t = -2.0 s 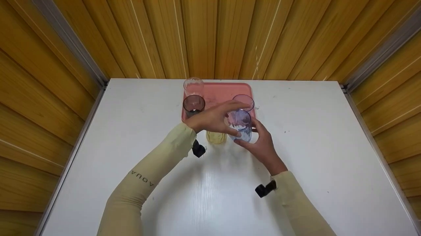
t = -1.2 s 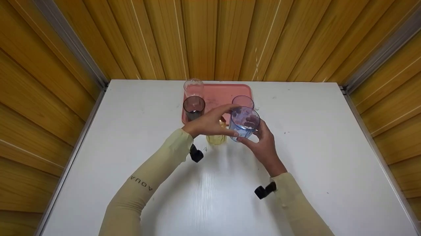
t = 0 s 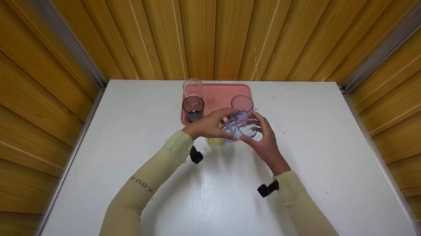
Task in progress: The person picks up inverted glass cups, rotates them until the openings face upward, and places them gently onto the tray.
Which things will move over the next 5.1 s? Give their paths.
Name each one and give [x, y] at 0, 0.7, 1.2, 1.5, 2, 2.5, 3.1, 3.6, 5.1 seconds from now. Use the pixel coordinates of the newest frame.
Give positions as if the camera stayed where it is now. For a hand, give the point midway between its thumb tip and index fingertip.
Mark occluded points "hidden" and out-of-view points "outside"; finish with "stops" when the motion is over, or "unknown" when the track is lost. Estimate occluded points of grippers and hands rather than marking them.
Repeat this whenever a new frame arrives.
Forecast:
gray-blue glass cup: [241, 127] [238, 130] [239, 133] [241, 134] [244, 133] [245, 130] [244, 124] [245, 118] [244, 104]
left hand: [243, 128] [243, 132] [239, 130] [234, 129] [228, 128] stops
right hand: [249, 125] [242, 129] [243, 132] [245, 132] [249, 130] [250, 127] [250, 122] [250, 116] [247, 103]

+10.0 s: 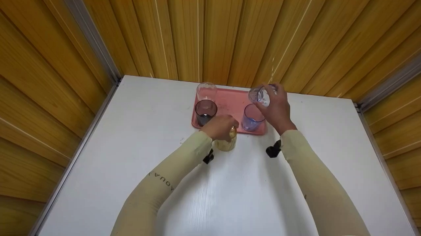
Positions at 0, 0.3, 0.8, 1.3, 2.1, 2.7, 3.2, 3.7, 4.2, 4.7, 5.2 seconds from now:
gray-blue glass cup: [262, 95] [261, 94] [259, 93] [258, 93] [258, 93] [255, 93] [254, 94] [252, 95] stops

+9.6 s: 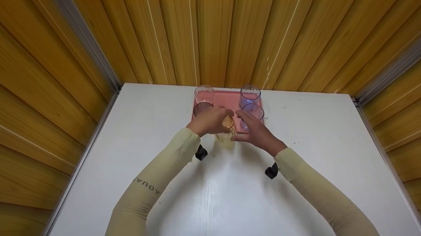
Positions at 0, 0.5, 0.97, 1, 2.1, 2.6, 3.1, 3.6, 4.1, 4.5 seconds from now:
yellow glass cup: [226, 132] [228, 129] [230, 129] [230, 129] [235, 131] [235, 130] [236, 127] [236, 125] stops
right hand: [235, 127] [232, 129] [231, 132] [231, 132] [236, 134] [237, 133] [242, 126] [246, 121] [244, 121] [241, 119]

